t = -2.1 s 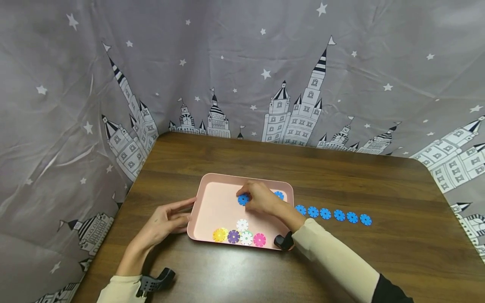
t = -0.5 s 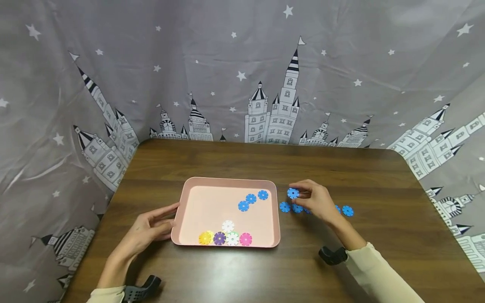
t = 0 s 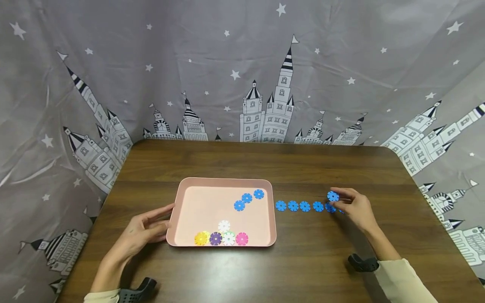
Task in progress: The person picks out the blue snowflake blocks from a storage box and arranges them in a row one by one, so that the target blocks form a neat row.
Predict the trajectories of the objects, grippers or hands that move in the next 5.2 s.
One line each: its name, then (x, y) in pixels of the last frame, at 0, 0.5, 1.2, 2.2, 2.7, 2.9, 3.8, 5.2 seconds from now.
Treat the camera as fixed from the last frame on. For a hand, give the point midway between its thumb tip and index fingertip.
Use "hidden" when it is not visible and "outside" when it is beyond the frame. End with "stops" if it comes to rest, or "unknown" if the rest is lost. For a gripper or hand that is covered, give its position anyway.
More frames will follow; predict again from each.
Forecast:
blue snowflake block: (333, 196) (359, 206) (356, 207) stops
right hand: (321, 195) (347, 203) (345, 206) (314, 192) (266, 190) (256, 192) (228, 205) (221, 205)

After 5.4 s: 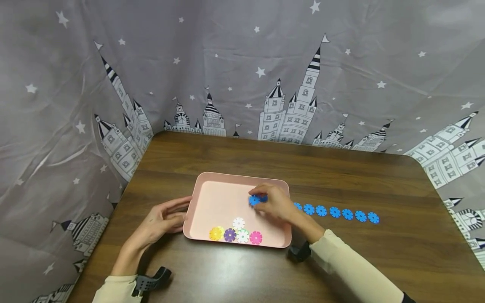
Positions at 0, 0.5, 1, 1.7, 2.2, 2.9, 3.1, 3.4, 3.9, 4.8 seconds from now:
blue snowflake block: (254, 200) (285, 196) (319, 197) (369, 208) (392, 215) (389, 217) stops
right hand: (242, 200) (272, 194) (307, 195) (357, 204) (379, 211) (376, 214) (376, 213) (364, 204) (313, 192) (261, 193)

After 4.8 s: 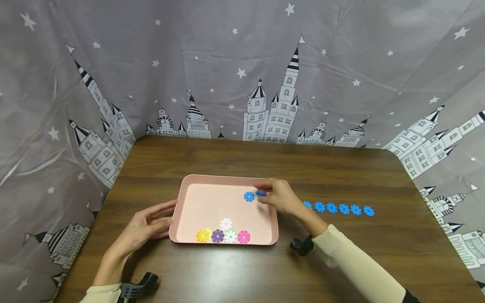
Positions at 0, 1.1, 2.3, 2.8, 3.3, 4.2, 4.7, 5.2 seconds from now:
blue snowflake block: (249, 196) (248, 197) (245, 197) (246, 199) (253, 198) (313, 195) (351, 201) (383, 210)
right hand: (247, 192) (239, 195) (233, 198) (236, 201) (243, 197) (301, 193) (340, 198) (371, 208)

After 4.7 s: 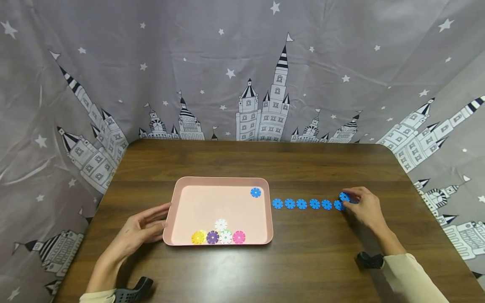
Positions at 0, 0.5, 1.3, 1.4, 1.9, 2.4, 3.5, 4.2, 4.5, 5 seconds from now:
blue snowflake block: (344, 197) (377, 205) (375, 205) stops
right hand: (334, 195) (366, 203) (365, 205) (365, 205) (358, 198) (303, 185) (246, 187) (242, 196) (237, 194) (235, 195)

